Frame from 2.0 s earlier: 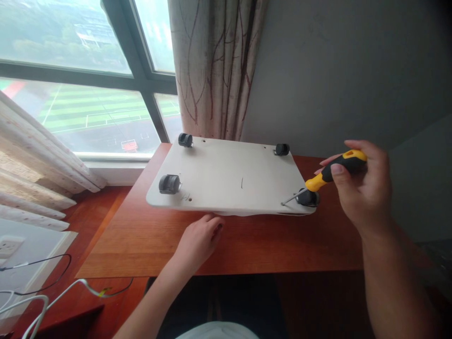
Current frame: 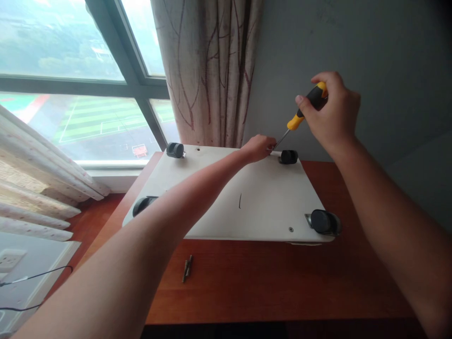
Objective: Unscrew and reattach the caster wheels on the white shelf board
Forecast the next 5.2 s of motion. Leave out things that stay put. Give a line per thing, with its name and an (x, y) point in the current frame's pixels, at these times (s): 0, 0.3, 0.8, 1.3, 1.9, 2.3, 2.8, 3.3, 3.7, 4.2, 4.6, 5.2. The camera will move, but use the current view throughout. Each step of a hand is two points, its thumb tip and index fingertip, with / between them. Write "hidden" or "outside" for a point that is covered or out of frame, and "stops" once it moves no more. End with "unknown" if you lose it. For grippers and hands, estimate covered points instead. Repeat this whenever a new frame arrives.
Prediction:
yellow and black screwdriver: (300, 115) (293, 120) (286, 123) (276, 130) (291, 117) (289, 118) (288, 116) (290, 118) stops
left hand: (266, 151)/(274, 150) (257, 170)/(261, 165) (213, 270)/(226, 266) (165, 253)/(178, 251) (171, 252)/(183, 247) (173, 269)/(179, 246) (184, 251)/(188, 226) stops
right hand: (298, 102)/(310, 85) (292, 105)/(300, 90) (283, 114)/(285, 99) (271, 126)/(273, 112) (290, 100)/(299, 95) (289, 104)/(294, 97) (282, 101)/(291, 98) (287, 97)/(297, 98) (288, 102)/(298, 99) (290, 102)/(292, 96) (286, 102)/(297, 101) (297, 106)/(294, 99)

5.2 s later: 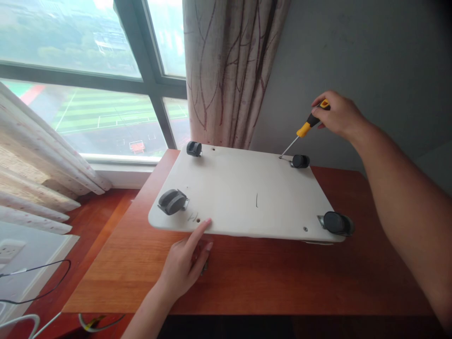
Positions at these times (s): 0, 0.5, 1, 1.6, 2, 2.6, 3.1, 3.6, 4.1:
right hand: (312, 114)/(310, 108) (310, 114)/(309, 108) (308, 112)/(306, 100) (299, 112)/(301, 100) (302, 110)/(302, 100) (307, 111)/(309, 104) (306, 111)/(305, 104) (303, 112)/(302, 102) (304, 113)/(299, 103)

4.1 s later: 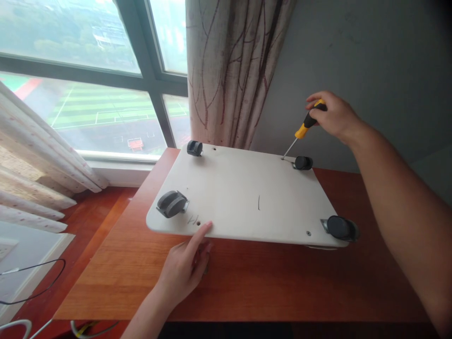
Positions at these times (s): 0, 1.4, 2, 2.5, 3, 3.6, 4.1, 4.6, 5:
yellow and black screwdriver: (305, 127) (305, 128) (301, 127) (306, 129) (306, 129) (306, 130) (301, 175) (293, 266) (269, 289)
left hand: (204, 249)/(209, 225) (202, 249)/(209, 225) (202, 249)/(209, 225) (203, 250)/(210, 226) (202, 249)/(209, 225) (202, 250)/(209, 226) (202, 250)/(209, 226) (197, 256)/(202, 236) (215, 284)/(219, 262)
right hand: (310, 113)/(305, 103) (308, 111)/(307, 108) (298, 116)/(301, 102) (313, 113)/(303, 107) (309, 116)/(307, 107) (304, 115)/(317, 113) unknown

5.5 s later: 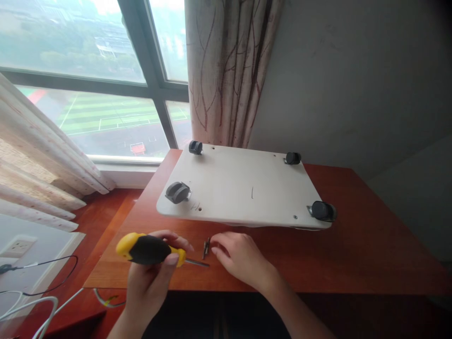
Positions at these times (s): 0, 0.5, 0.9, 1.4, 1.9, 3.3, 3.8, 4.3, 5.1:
yellow and black screwdriver: (162, 252) (154, 248) (153, 252) (154, 252) (155, 252) hidden (145, 189) (169, 174) (191, 163)
dark metal screw: (205, 250) (203, 249) (199, 249) (196, 208) (198, 210) hidden (207, 209) stops
left hand: (177, 248)/(174, 241) (164, 244)/(165, 238) (164, 246)/(163, 240) (164, 247)/(164, 237) (166, 249)/(166, 236) unknown
right hand: (216, 248)/(210, 247) (215, 249)/(209, 252) (206, 247)/(203, 248) (198, 207)/(196, 210) (205, 217)/(201, 218) (203, 250)/(203, 238) (207, 249)/(203, 238) (209, 249)/(204, 241) (220, 243)/(215, 230)

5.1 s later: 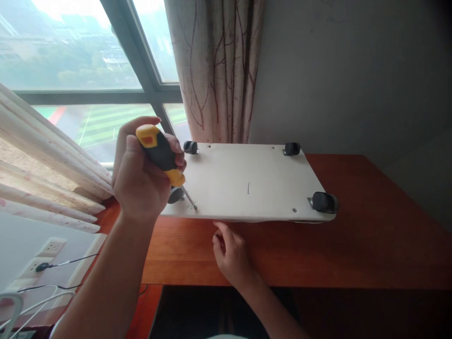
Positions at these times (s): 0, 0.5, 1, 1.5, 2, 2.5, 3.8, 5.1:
yellow and black screwdriver: (168, 164) (166, 164) (169, 170) (167, 173) (176, 172) (173, 171) (174, 169) (171, 167)
left hand: (128, 131)/(156, 126) (125, 125)/(158, 132) (121, 125)/(165, 141) (127, 129)/(157, 137) (124, 129)/(161, 138) (144, 129)/(155, 141) (151, 158)/(172, 151) (143, 153)/(169, 157)
right hand: (218, 240)/(212, 227) (243, 230)/(242, 209) (233, 239)/(224, 220) (255, 231)/(258, 210) stops

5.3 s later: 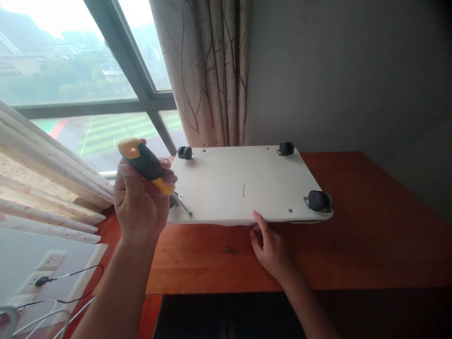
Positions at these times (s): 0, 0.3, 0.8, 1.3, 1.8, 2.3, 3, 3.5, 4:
left hand: (119, 159)/(148, 153) (129, 163)/(156, 163) (110, 164)/(154, 164) (117, 157)/(156, 158) (132, 163)/(153, 162) (128, 159)/(147, 156) (140, 170)/(145, 156) (143, 171)/(144, 159) (133, 164)/(149, 161)

